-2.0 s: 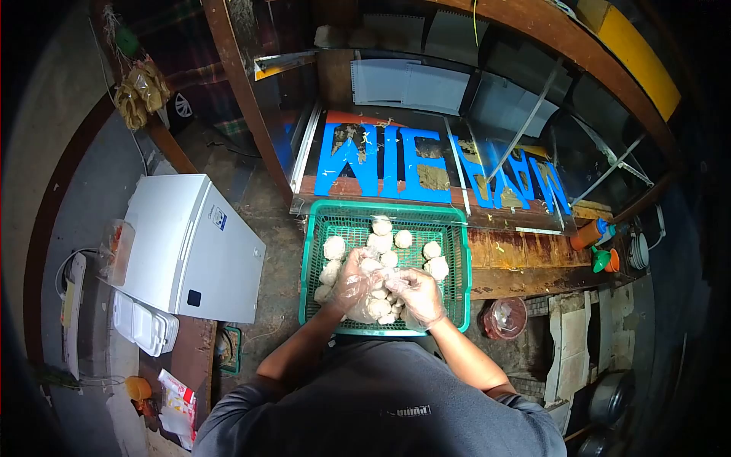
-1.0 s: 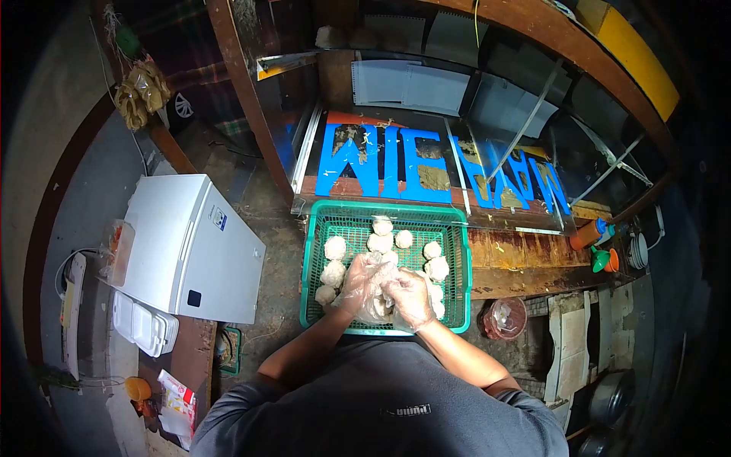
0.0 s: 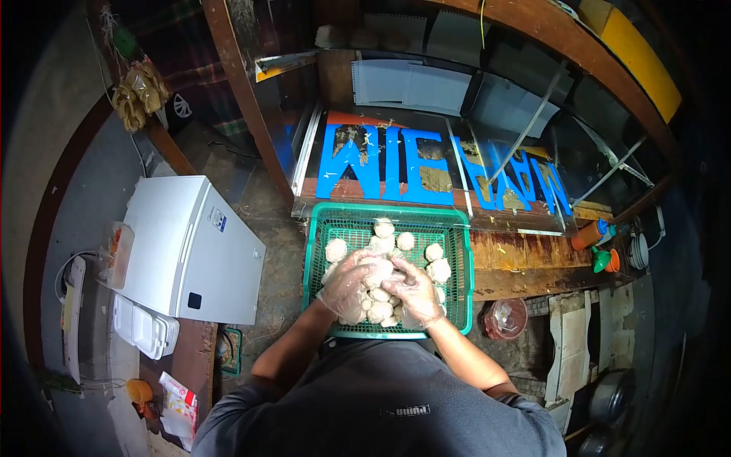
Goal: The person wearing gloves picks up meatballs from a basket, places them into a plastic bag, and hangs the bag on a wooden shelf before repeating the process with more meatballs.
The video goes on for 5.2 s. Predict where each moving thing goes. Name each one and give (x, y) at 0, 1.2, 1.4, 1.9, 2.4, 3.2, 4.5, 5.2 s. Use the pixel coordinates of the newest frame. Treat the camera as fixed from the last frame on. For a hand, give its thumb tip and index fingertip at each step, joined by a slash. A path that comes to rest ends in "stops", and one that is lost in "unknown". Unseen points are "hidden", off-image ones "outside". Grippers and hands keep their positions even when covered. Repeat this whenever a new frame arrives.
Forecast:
large pale meatball: (377, 272) (350, 266) (350, 259) (359, 197) (341, 88) (324, 34) (315, 37) (315, 37)
left hand: (374, 291)/(380, 270) (331, 261)/(346, 252) (327, 251)/(344, 251) (343, 213)/(338, 184) (330, 99)/(321, 85) (323, 49)/(318, 27) (328, 69)/(313, 43) (348, 247)/(347, 220)
right hand: (385, 287)/(391, 260) (356, 287)/(357, 258) (355, 278)/(359, 247) (358, 221)/(372, 183) (341, 106)/(356, 77) (326, 49)/(326, 37) (356, 82)/(362, 50) (394, 246)/(404, 214)

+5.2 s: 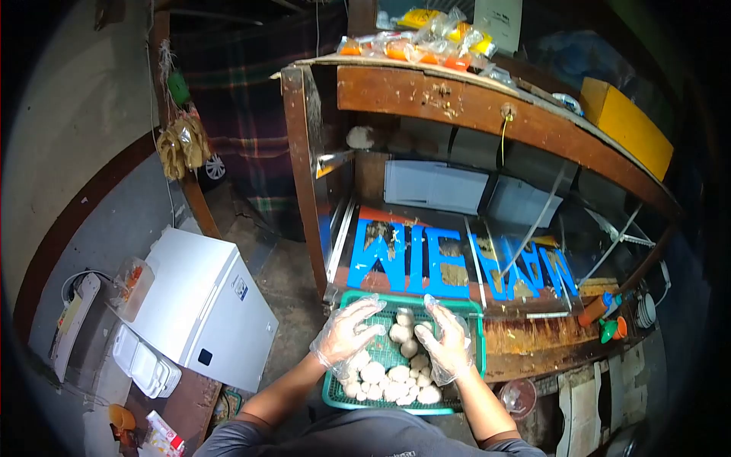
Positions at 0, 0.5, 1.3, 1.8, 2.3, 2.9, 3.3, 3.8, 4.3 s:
large pale meatball: (401, 332) (401, 332) (401, 332) (400, 333) (395, 338) (408, 340) (403, 351) (405, 360) (395, 365)
left hand: (379, 330)/(380, 307) (373, 350)/(374, 333) (396, 341)/(391, 323) (400, 338)/(395, 329) (393, 341)/(391, 330) (394, 351)/(399, 327) (388, 356)/(392, 333) (389, 364)/(393, 343) (378, 373)/(384, 357)
right hand: (418, 331)/(429, 304) (424, 353)/(435, 338) (402, 348)/(414, 333) (397, 344)/(407, 318) (392, 351)/(400, 326) (407, 356)/(420, 330) (408, 366)/(417, 342) (412, 372)/(417, 348) (404, 381)/(411, 368)

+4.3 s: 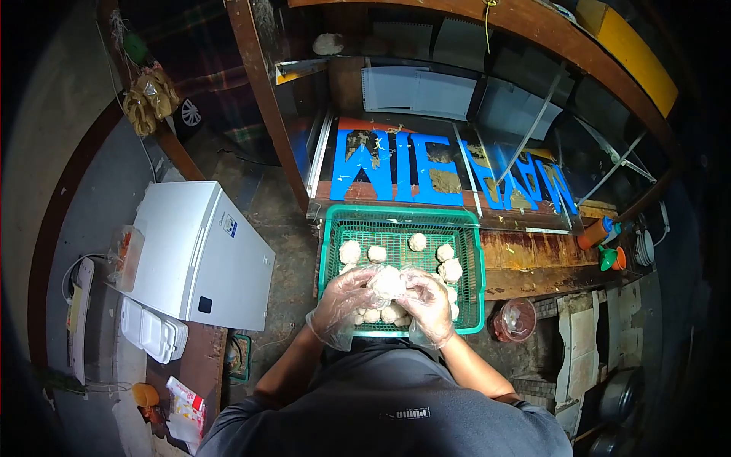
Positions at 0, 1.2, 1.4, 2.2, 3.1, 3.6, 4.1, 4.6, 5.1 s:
large pale meatball: (387, 283) (386, 285) (385, 281) (379, 277) (370, 249) (382, 183) (380, 111) (368, 57) (367, 47)
left hand: (370, 293)/(376, 275) (368, 292)/(373, 275) (366, 286)/(374, 270) (357, 288)/(363, 261) (350, 259)/(354, 236) (367, 192)/(363, 168) (369, 125)/(363, 100) (357, 65)/(348, 50) (363, 51)/(356, 43)
right hand: (399, 301)/(405, 285) (394, 302)/(400, 275) (393, 301)/(398, 275) (382, 295)/(384, 268) (371, 269)/(386, 236) (385, 205)/(395, 172) (384, 130)/(390, 106) (373, 66)/(380, 50) (371, 47)/(376, 37)

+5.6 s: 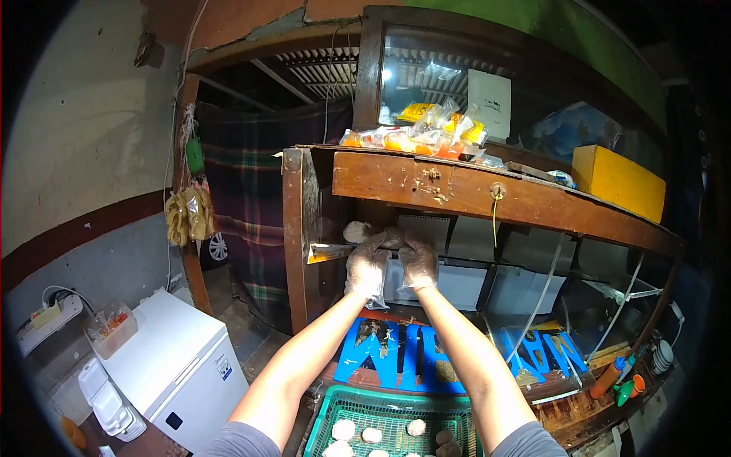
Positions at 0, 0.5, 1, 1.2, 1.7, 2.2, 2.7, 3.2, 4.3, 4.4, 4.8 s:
left hand: (385, 254)/(384, 236) (364, 252)/(356, 232) (364, 255)/(355, 236) (366, 257)/(356, 236) (370, 256)/(358, 232) (370, 335)/(373, 308) (368, 429)/(376, 411) outside/(376, 448) outside outside outside
right hand: (402, 251)/(405, 238) (392, 259)/(397, 235) (384, 261)/(383, 234) (386, 262)/(387, 234) (399, 274)/(407, 242) (399, 345)/(413, 310) (421, 438)/(429, 414) outside/(459, 447) outside outside outside

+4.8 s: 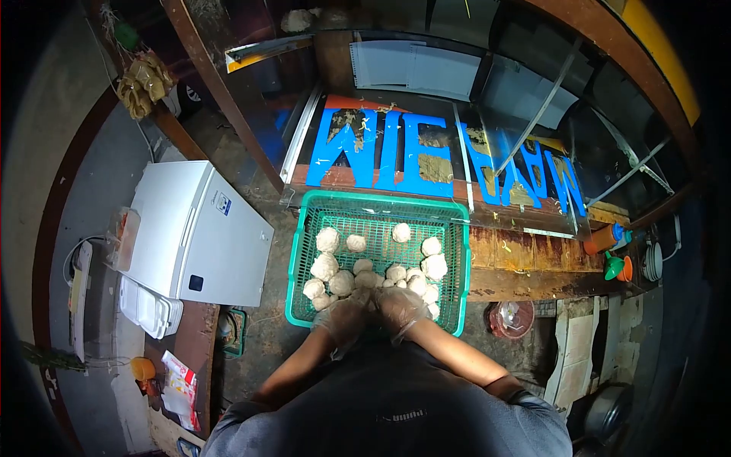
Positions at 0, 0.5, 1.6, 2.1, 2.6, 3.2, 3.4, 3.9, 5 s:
large pale meatball: (367, 283) (368, 294) (392, 269) (390, 277) (393, 280) (392, 276) (401, 277) (397, 285) (344, 278)
left hand: (371, 314)/(372, 301) (359, 312)/(366, 297) (378, 280)/(383, 259) (381, 290)/(385, 267) (379, 279)/(382, 265) (380, 282)/(382, 260) (380, 282)/(381, 263) (374, 292)/(381, 273) (325, 290)/(334, 257)
right hand: (369, 309)/(372, 294) (361, 307)/(368, 287) (398, 267)/(398, 250) (396, 278)/(399, 261) (398, 286)/(398, 264) (403, 285)/(403, 261) (406, 281)/(408, 259) (398, 303)/(406, 268) (341, 299)/(356, 271)

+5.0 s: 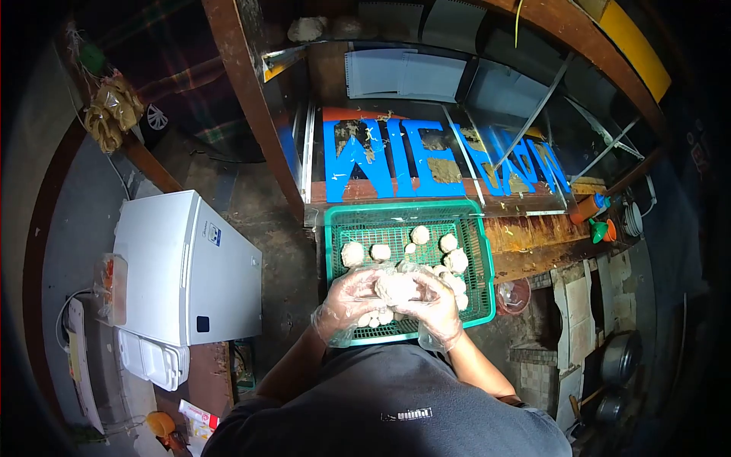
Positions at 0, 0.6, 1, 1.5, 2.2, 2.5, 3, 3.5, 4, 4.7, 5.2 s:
large pale meatball: (395, 288) (392, 284) (410, 281) (407, 277) (402, 266) (405, 265) (419, 222) (418, 120) (402, 66) (389, 33) (390, 30)
left hand: (380, 304)/(380, 270) (378, 296)/(384, 270) (387, 284)/(394, 266) (391, 293)/(397, 266) (380, 277)/(386, 255) (391, 276)/(394, 251) (397, 230)/(398, 208) (399, 133)/(395, 106) (387, 79)/(381, 60) (382, 39)/(373, 25) (388, 40)/(385, 25)
right hand: (399, 308)/(405, 278) (397, 298)/(402, 268) (407, 300)/(420, 266) (415, 286)/(414, 257) (407, 287)/(415, 254) (411, 284)/(415, 250) (425, 246)/(430, 209) (420, 139)/(428, 111) (406, 78)/(411, 57) (400, 36)/(404, 27) (404, 50)/(407, 35)

